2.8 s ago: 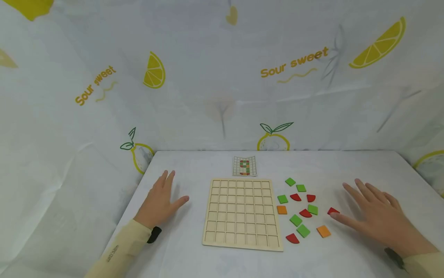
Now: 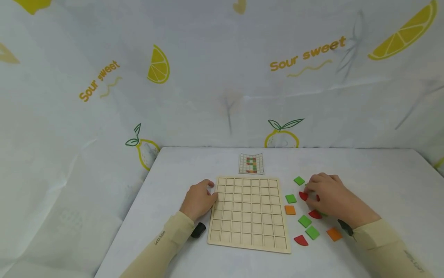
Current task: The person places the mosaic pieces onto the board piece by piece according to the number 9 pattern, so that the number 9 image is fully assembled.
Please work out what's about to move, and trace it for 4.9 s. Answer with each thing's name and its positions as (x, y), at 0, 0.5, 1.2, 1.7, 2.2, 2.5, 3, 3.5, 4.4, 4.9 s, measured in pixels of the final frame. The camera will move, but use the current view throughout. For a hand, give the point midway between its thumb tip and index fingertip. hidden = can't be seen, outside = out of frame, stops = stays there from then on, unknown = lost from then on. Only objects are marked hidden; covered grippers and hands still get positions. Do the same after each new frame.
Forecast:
red quarter-circle tile: (303, 196) (302, 197) (302, 196) (302, 196) (294, 190) (278, 186) (242, 185) (238, 187) stops
right hand: (312, 202) (306, 200) (305, 201) (306, 201) (298, 194) (281, 191) (246, 190) (242, 191) stops

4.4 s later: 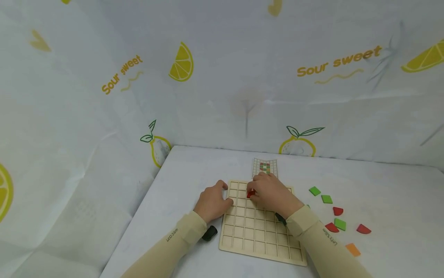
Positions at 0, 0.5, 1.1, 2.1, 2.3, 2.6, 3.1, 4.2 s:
right hand: (256, 198) (256, 199) (275, 197) (337, 203) (337, 206) (337, 203) (340, 203) (328, 201)

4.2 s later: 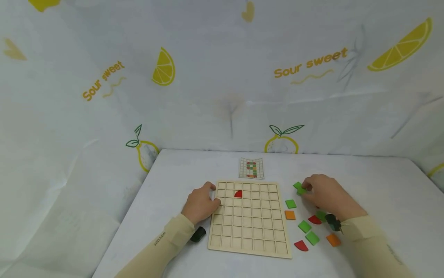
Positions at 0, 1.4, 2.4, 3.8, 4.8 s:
green square tile: (302, 190) (248, 193) stops
right hand: (310, 195) (256, 196) (255, 196) (258, 195) (332, 208)

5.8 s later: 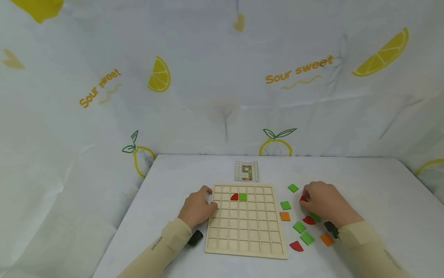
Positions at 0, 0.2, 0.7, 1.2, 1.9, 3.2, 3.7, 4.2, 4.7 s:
red quarter-circle tile: (303, 199) (293, 195) (266, 192) (253, 194) (251, 196) stops
right hand: (311, 203) (299, 200) (271, 196) (259, 198) (257, 199) (257, 200) (259, 197) (290, 188) (301, 189)

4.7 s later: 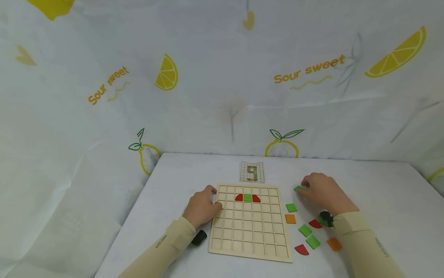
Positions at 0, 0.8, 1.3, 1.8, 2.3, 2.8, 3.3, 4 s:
green square tile: (300, 188) (300, 188) (300, 188) (298, 189) (293, 188) (282, 191) (254, 199) (240, 203)
right hand: (307, 192) (309, 193) (309, 193) (307, 193) (302, 193) (290, 195) (262, 202) (248, 205)

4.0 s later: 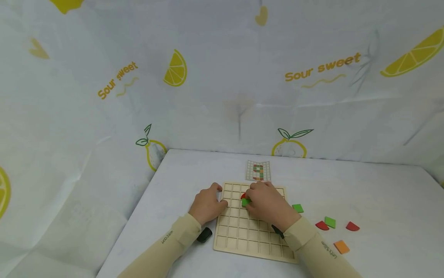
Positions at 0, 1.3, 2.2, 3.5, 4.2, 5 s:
green square tile: (330, 222) (330, 222) hidden (332, 221) (301, 205) (265, 204)
right hand: (254, 205) (252, 205) (285, 206) (342, 226) (312, 211) (273, 207)

